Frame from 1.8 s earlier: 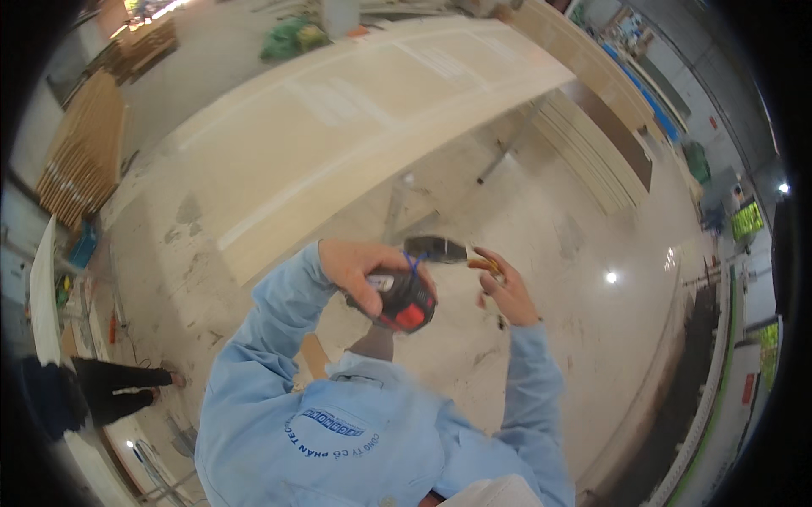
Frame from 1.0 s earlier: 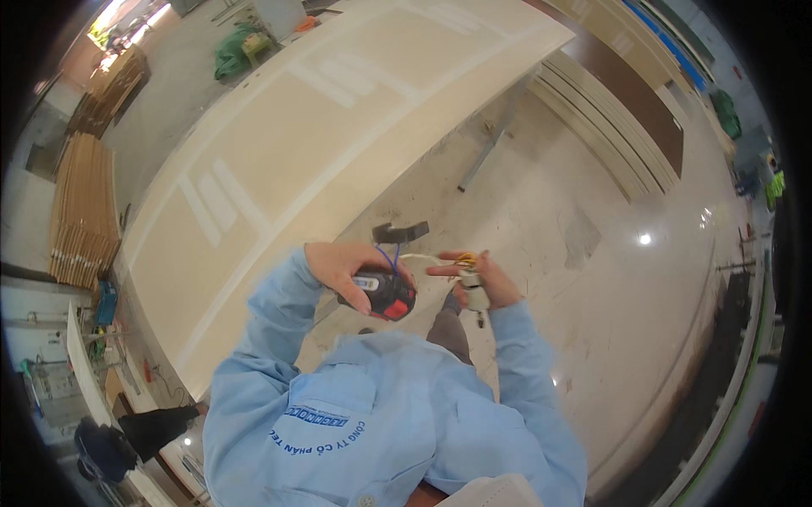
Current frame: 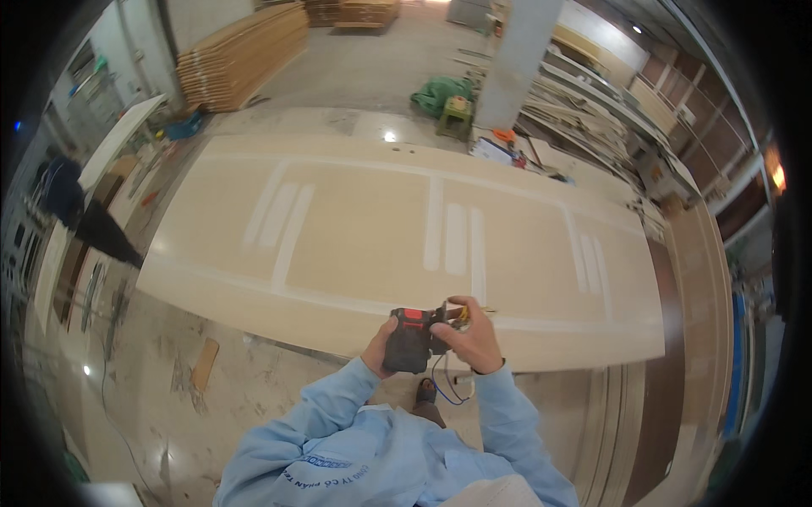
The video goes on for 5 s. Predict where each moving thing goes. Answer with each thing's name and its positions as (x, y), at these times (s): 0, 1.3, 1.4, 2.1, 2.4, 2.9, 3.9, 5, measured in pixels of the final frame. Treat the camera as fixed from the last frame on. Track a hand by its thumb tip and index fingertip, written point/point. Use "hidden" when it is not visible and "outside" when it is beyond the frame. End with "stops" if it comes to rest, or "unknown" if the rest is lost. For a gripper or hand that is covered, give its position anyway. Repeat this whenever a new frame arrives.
black and red battery pack: (407, 340) (350, 267) (347, 265) (352, 273) (348, 271) (339, 269) (309, 265) (191, 339)
black battery adapter with wires: (439, 330) (409, 276) (406, 280) (388, 274) (382, 270) (373, 264) (333, 270) (198, 341)
small wired rotary grinder: (464, 319) (446, 292) (443, 294) (424, 288) (418, 283) (414, 276) (434, 271) (583, 270)
left hand: (392, 321)/(424, 319) (310, 265)/(350, 238) (307, 263)/(347, 236) (317, 277)/(335, 243) (317, 273)/(325, 238) (306, 280)/(306, 242) (314, 267)/(306, 245) (180, 335)/(190, 323)
right hand: (427, 332)/(450, 301) (416, 302)/(429, 259) (414, 306)/(427, 262) (395, 303)/(404, 267) (391, 298)/(393, 260) (388, 294)/(390, 255) (425, 293)/(419, 246) (564, 267)/(572, 261)

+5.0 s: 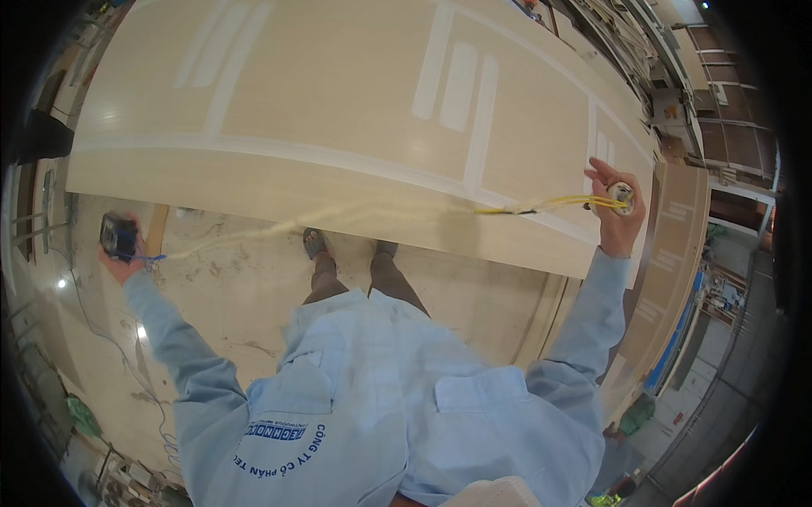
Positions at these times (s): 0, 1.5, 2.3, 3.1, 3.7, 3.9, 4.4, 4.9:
black and red battery pack: (115, 236) (139, 107) (172, 69) (170, 74) (170, 73) (172, 73) (168, 76) (173, 72)
black battery adapter with wires: (123, 236) (143, 106) (174, 69) (171, 73) (171, 72) (173, 72) (168, 75) (173, 71)
small wired rotary grinder: (618, 198) (553, 133) (493, 110) (476, 100) (499, 95) (505, 97) (495, 85) (497, 82)
left hand: (103, 238)/(113, 216) (143, 101)/(129, 110) (165, 68)/(171, 78) (167, 71)/(169, 93) (168, 69)/(167, 94) (169, 68)/(169, 92) (166, 73)/(166, 99) (170, 68)/(169, 95)
right hand: (595, 180)/(606, 177) (558, 115)/(567, 120) (479, 96)/(490, 96) (463, 89)/(474, 87) (485, 80)/(496, 80) (493, 82)/(504, 83) (484, 71)/(496, 70) (483, 68)/(495, 68)

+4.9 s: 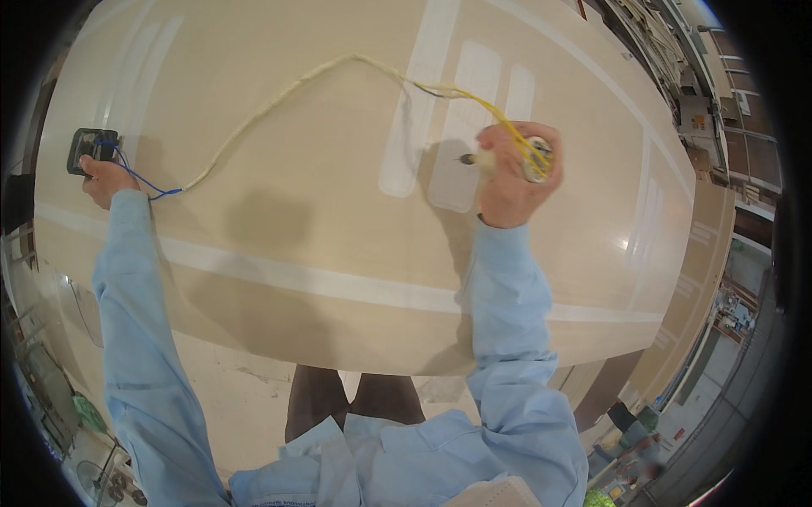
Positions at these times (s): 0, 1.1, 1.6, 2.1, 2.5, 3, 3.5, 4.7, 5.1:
small wired rotary grinder: (518, 160) (539, 131) (515, 110) (532, 105) (508, 89) (511, 76) (529, 87) (511, 47) (512, 35)
right hand: (497, 129)/(517, 130) (516, 102)/(535, 105) (491, 83)/(511, 84) (514, 71)/(533, 78) (487, 60)/(507, 63) (490, 46)/(510, 51) (513, 57)/(531, 65) (487, 21)/(507, 25) (490, 8)/(509, 15)

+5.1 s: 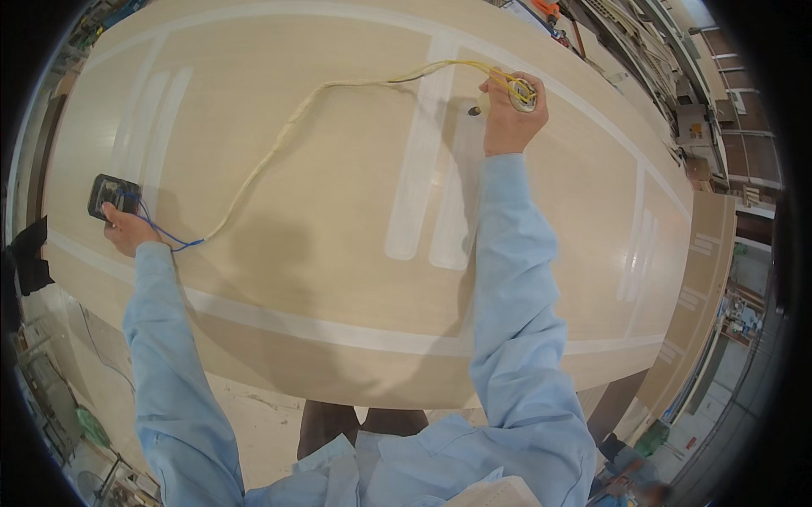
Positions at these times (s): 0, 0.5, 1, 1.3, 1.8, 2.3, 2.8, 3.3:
small wired rotary grinder: (511, 98) (515, 94) (539, 106) (540, 109) (533, 132) (533, 146) (524, 158) (509, 94)
left hand: (105, 203)/(118, 215) (105, 202)/(118, 214) (106, 200)/(117, 214) (105, 199)/(117, 213) (105, 199)/(119, 212) (105, 197)/(116, 213) (105, 195)/(116, 214) (114, 215)/(121, 237)
right hand: (490, 70)/(509, 76) (498, 67)/(514, 76) (514, 75)/(531, 83) (519, 80)/(536, 88) (512, 100)/(529, 107) (514, 115)/(530, 121) (509, 130)/(526, 135) (498, 69)/(513, 76)

